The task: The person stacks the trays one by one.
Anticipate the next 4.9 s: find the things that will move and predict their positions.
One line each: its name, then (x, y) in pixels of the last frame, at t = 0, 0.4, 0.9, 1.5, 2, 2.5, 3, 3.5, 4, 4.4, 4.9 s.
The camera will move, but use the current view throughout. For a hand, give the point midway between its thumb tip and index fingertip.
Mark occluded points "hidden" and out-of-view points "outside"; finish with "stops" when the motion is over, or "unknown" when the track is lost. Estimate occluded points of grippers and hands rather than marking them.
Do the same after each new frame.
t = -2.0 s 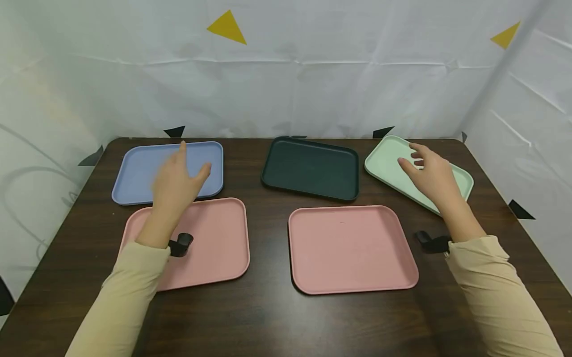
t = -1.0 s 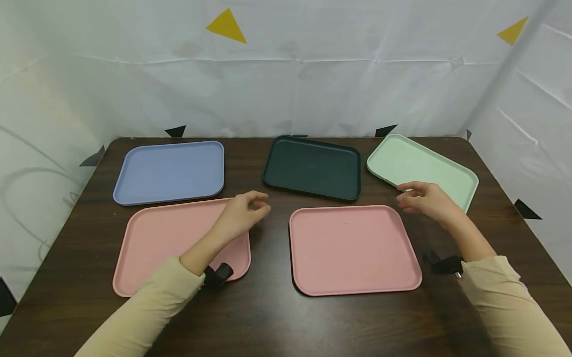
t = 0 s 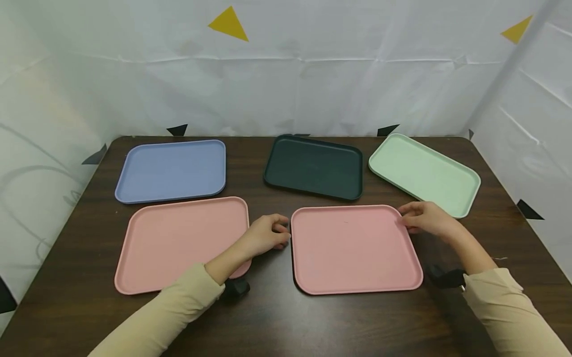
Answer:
pink tray: (355, 248) (355, 248) (352, 248) (341, 243) (330, 239) (327, 238) stops
left hand: (292, 226) (295, 227) (295, 228) (284, 221) (276, 217) (273, 216) (270, 217) (269, 216) (268, 211) (264, 187) (260, 165)
right hand: (395, 215) (394, 217) (393, 218) (382, 216) (376, 213) (372, 213) (370, 213) (369, 213) (371, 210) (374, 196) (367, 177)

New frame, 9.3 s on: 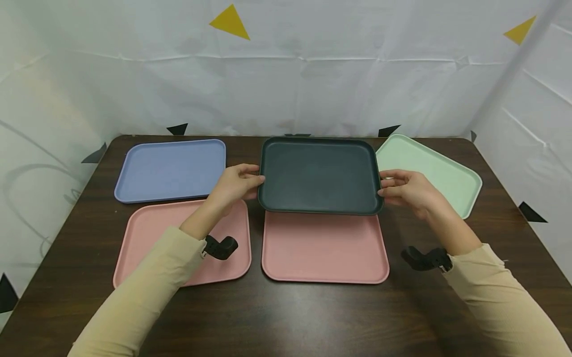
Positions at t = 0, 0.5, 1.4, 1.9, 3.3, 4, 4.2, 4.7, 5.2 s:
dark green tray: (320, 176) (321, 187) (327, 208) (328, 217) (325, 235) stops
left hand: (266, 172) (267, 179) (274, 195) (275, 201) (272, 211) (272, 212) (272, 212) (273, 203) (278, 187)
right hand: (376, 182) (376, 191) (380, 196) (380, 203) (376, 219) (375, 216) (375, 217) (375, 216) (386, 206)

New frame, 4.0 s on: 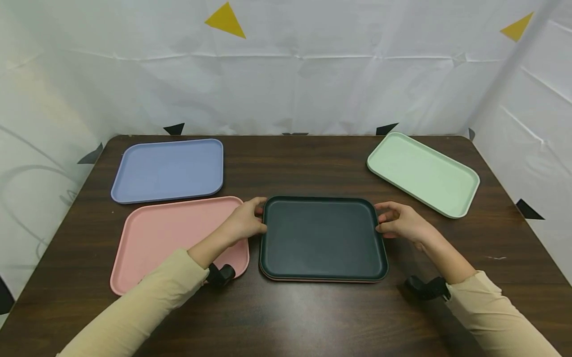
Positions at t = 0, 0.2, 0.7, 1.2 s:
left hand: (270, 212) (270, 212) (271, 203) (275, 186)
right hand: (373, 215) (373, 216) (373, 215) (383, 205)

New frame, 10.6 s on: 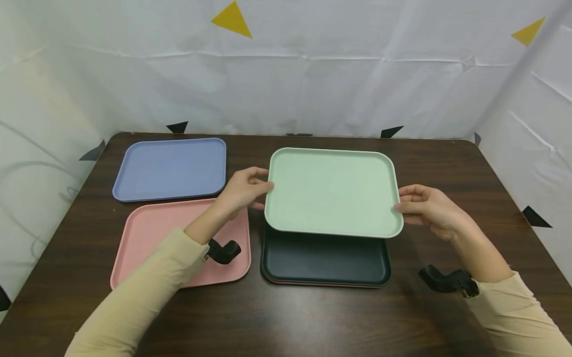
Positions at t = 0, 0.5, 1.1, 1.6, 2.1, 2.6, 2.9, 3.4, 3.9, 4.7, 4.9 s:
light green tray: (333, 191) (328, 201) (328, 219) (328, 225) (326, 232) (326, 236) stops
left hand: (276, 178) (272, 186) (274, 201) (274, 201) (271, 202) (273, 205) (272, 205) (273, 207) (272, 207) (266, 206) (261, 205)
right hand: (391, 201) (386, 201) (382, 199) (380, 202) (377, 206) stops

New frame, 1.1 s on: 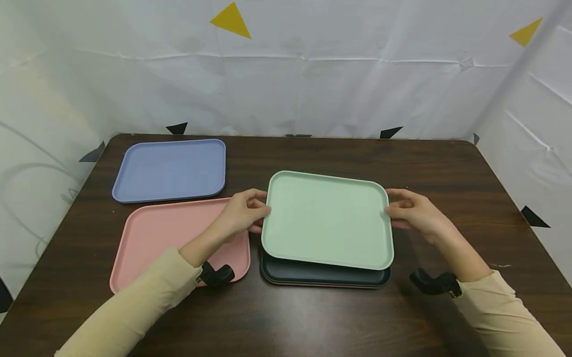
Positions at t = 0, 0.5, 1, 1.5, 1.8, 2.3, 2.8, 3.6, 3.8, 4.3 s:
light green tray: (327, 219) (327, 225) (326, 232) (326, 236) stops
left hand: (273, 201) (273, 202) (270, 203) (272, 205) (271, 206) (272, 207) (271, 207) (265, 206) (260, 205) (245, 202)
right hand: (381, 199) (379, 202) (376, 206) (375, 209) (374, 210) (375, 211) (375, 210) (374, 209) (374, 207) (373, 191)

